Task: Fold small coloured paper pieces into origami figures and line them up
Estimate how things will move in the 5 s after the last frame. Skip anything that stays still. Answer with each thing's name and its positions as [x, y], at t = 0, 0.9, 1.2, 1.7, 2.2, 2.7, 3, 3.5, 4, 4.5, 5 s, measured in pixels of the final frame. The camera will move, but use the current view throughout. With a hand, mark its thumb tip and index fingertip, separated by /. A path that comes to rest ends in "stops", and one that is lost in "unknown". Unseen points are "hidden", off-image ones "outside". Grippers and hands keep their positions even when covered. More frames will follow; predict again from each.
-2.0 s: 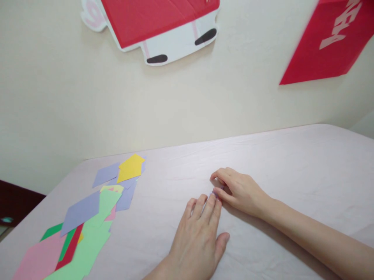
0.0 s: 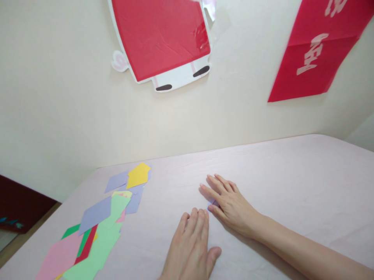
purple origami crane: [213, 205] [214, 205] [213, 204] [211, 201] [213, 197] [209, 187] [209, 190] [211, 193] [214, 197] [213, 196] [210, 192]
left hand: [220, 246]/[207, 214] [211, 206]/[212, 206] [212, 205]/[212, 205] [209, 202]/[211, 202] [211, 198]/[211, 201] [207, 190]/[207, 194] [210, 194]/[211, 194] [212, 194]/[212, 198] [215, 196]/[214, 204] [214, 196]/[215, 201] [211, 192]/[210, 197]
right hand: [210, 204]/[201, 188] [219, 200]/[215, 204] [218, 198]/[217, 204] [215, 198]/[214, 200] [215, 193]/[217, 198] [211, 190]/[212, 192] stops

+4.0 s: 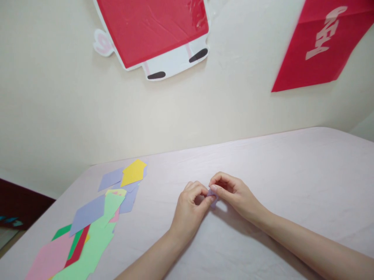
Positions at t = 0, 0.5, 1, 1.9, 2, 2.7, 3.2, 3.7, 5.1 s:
purple origami crane: [213, 195] [211, 195] [208, 191] [206, 189] [206, 189] [206, 186] [209, 186] stops
left hand: [213, 195]/[212, 203] [212, 194]/[213, 200] [209, 190]/[208, 195] [207, 190]/[205, 196] [207, 189]/[205, 196] [208, 188]/[206, 188] [206, 187]/[206, 187] [206, 187]/[207, 190] [213, 191]/[208, 198]

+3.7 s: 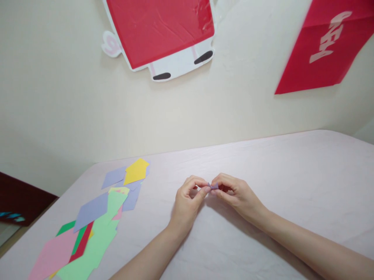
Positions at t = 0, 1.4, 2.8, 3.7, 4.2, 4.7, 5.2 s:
purple origami crane: [213, 187] [214, 186] [215, 184] [218, 184] stops
left hand: [209, 187]/[210, 190] [216, 190]/[211, 198] [218, 191]/[217, 204] [218, 192]/[219, 211] [218, 193]/[216, 202] [220, 197]/[216, 199] [214, 192]/[212, 188]
right hand: [211, 189]/[214, 195] [213, 185]/[217, 193] [212, 185]/[217, 192] [216, 180]/[220, 187] [217, 178]/[216, 180] [221, 173]/[221, 177] [218, 176]/[220, 180]

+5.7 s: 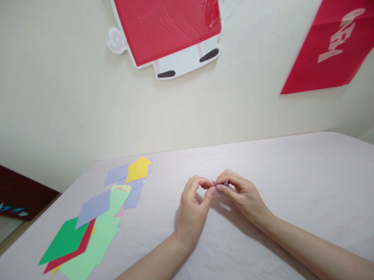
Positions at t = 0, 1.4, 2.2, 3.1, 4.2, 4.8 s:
purple origami crane: [219, 185] [223, 187] [223, 186] [224, 186] [225, 186] [225, 193]

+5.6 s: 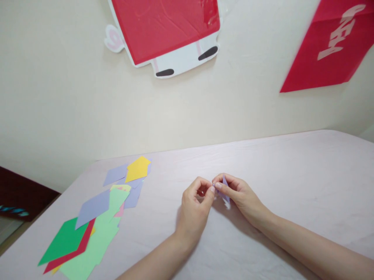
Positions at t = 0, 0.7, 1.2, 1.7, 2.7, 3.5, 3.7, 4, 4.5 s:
purple origami crane: [224, 191] [216, 187] [211, 187] [213, 184] [211, 180] [213, 187] stops
left hand: [213, 186]/[214, 193] [214, 186]/[214, 192] [207, 182]/[204, 192] [216, 187]/[211, 190] [212, 185]/[208, 185] [212, 191]/[208, 179] [219, 189]/[216, 193] [220, 191]/[216, 201] [223, 194]/[219, 202]

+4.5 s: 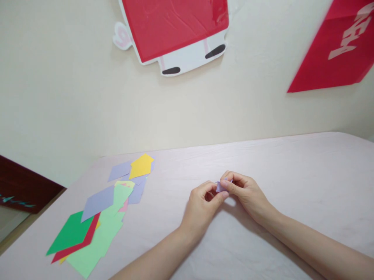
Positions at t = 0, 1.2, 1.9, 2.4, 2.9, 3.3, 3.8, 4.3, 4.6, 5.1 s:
left hand: [227, 193]/[223, 201] [216, 184]/[215, 193] [213, 184]/[217, 188] [215, 186]/[219, 186] [217, 189]/[219, 187] [215, 187]/[216, 185] [220, 191]/[223, 192] [217, 193]/[219, 193] [218, 194]/[221, 194] [215, 189]/[216, 188]
right hand: [220, 181]/[225, 190] [217, 186]/[225, 193] [221, 180]/[220, 182] [221, 183]/[219, 183] [221, 186]/[221, 189] [223, 184]/[221, 188] [221, 177]/[223, 183] [225, 173]/[225, 180] [220, 183]/[222, 185] [229, 173]/[227, 175]

